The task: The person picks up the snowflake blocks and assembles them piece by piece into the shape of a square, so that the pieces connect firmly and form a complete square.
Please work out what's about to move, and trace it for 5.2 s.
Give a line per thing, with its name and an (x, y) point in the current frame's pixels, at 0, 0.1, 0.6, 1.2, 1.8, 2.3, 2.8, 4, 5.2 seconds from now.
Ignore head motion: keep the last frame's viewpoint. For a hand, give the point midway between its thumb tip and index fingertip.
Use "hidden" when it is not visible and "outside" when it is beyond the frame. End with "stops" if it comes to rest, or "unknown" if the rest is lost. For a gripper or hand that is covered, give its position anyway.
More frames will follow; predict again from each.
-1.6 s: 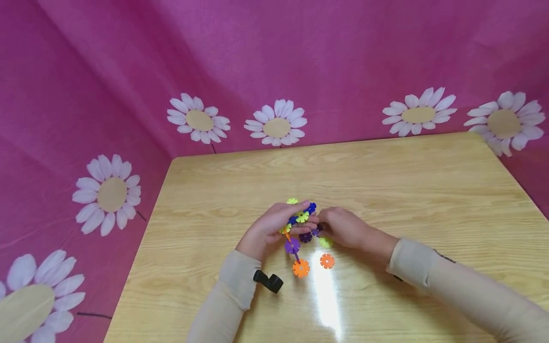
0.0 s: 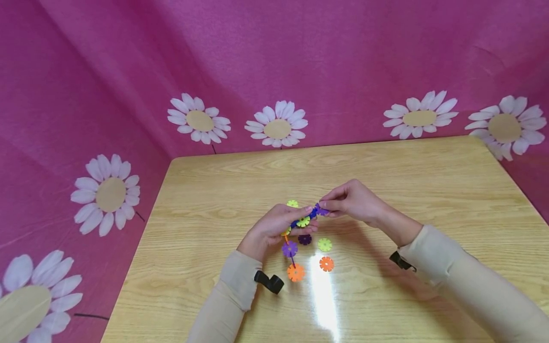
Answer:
multicolored snowflake block chain: (287, 233) (287, 233) (288, 233) (287, 231) (289, 231) (295, 232) (298, 233) (295, 243) (292, 252)
purple snowflake block: (322, 209) (321, 209) (321, 209) (317, 204) (314, 201) (304, 192) (306, 192) (304, 200) hidden
yellow-green snowflake block: (325, 245) (325, 245) (325, 245) (325, 245) (325, 243) (332, 201) (320, 192) (313, 200) hidden
left hand: (315, 211) (315, 212) (317, 212) (313, 209) (312, 207) (307, 197) (310, 197) (314, 203) (318, 205)
right hand: (322, 204) (321, 204) (321, 203) (323, 222) (323, 240) (329, 204) (323, 192) (318, 200) (313, 200)

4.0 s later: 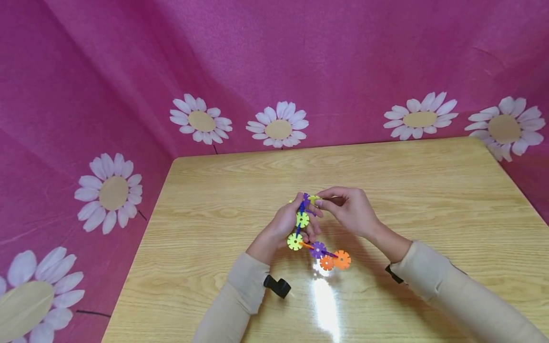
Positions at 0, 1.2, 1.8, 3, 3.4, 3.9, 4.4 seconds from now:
multicolored snowflake block chain: (296, 242) (293, 250) (288, 249) (296, 250) stops
yellow-green snowflake block: (314, 199) hidden (305, 206) (306, 204) (309, 207) (309, 210) (305, 210)
right hand: (319, 200) (314, 199) (316, 216) (323, 200) (322, 201) stops

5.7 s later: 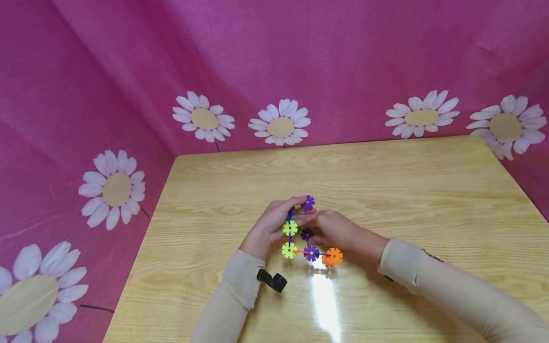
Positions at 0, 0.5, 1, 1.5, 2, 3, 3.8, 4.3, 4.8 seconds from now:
dark purple snowflake block: (307, 234) (313, 217) (320, 197) (320, 195) (320, 197) (314, 195) stops
green snowflake block: hidden hidden hidden hidden hidden (297, 228) (303, 232) (326, 194) (326, 193)
right hand: (306, 232) (314, 215) (325, 197) (324, 196) (325, 200) (324, 198) (303, 232) (327, 194) (330, 190)

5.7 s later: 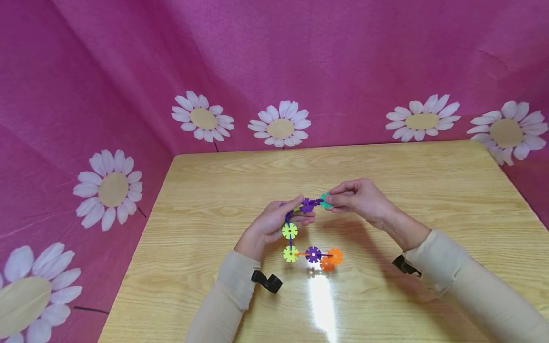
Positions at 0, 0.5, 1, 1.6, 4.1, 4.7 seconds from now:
multicolored snowflake block chain: (292, 253) (296, 257) (305, 267) (315, 265) (321, 260) (325, 256)
purple snowflake block: hidden (288, 214) (284, 235) (281, 240) (285, 243) (292, 250)
yellow-green snowflake block: (297, 210) (298, 209) (293, 227) (285, 229) (290, 232) (293, 239)
purple snowflake block: (307, 205) (309, 206) (302, 221) (291, 219) (295, 221) (294, 227)
dark purple snowflake block: (317, 202) (318, 202) (308, 213) (295, 209) (296, 212) hidden
green snowflake block: (326, 201) (328, 199) (317, 207) (301, 199) (301, 202) (292, 204)
right hand: (329, 196) (329, 194) (318, 201) (317, 188) (313, 207) (307, 207)

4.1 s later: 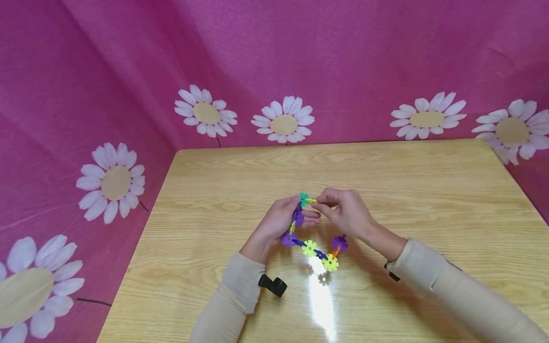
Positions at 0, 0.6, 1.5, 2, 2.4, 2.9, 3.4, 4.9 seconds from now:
multicolored snowflake block chain: (323, 257) (328, 253) (316, 257) (316, 258) (317, 251) (323, 250) (327, 252) (326, 245)
yellow-green snowflake block: (293, 229) (295, 236) (282, 236) (283, 236) (282, 233) (289, 234) (294, 237) (290, 237)
purple snowflake block: (298, 218) (296, 224) (285, 225) (286, 225) (285, 222) (290, 223) (294, 225) (287, 225)
green snowflake block: (305, 199) (295, 200) (289, 209) (291, 210) (288, 207) (288, 201) (290, 202) (279, 202)
yellow-green snowflake block: (311, 201) (305, 203) (297, 205) (299, 205) (296, 202) (301, 201) (303, 204) hidden
yellow-green snowflake block: hidden hidden hidden (307, 205) (312, 190) (312, 201) (311, 202) (299, 196)
right hand: (316, 204) (311, 204) (304, 204) (308, 205) (318, 189) (319, 199) (319, 200) (344, 212)

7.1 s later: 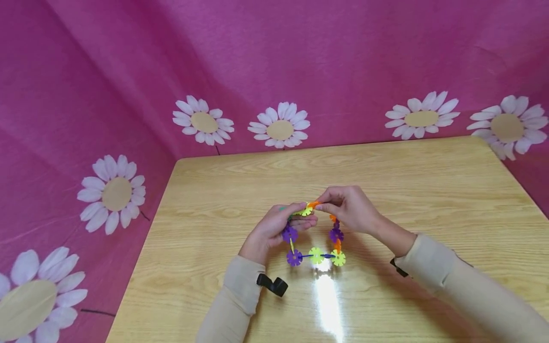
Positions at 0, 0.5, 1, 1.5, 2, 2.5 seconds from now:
right hand: (319, 206) (334, 207) (333, 203) (329, 203) stops

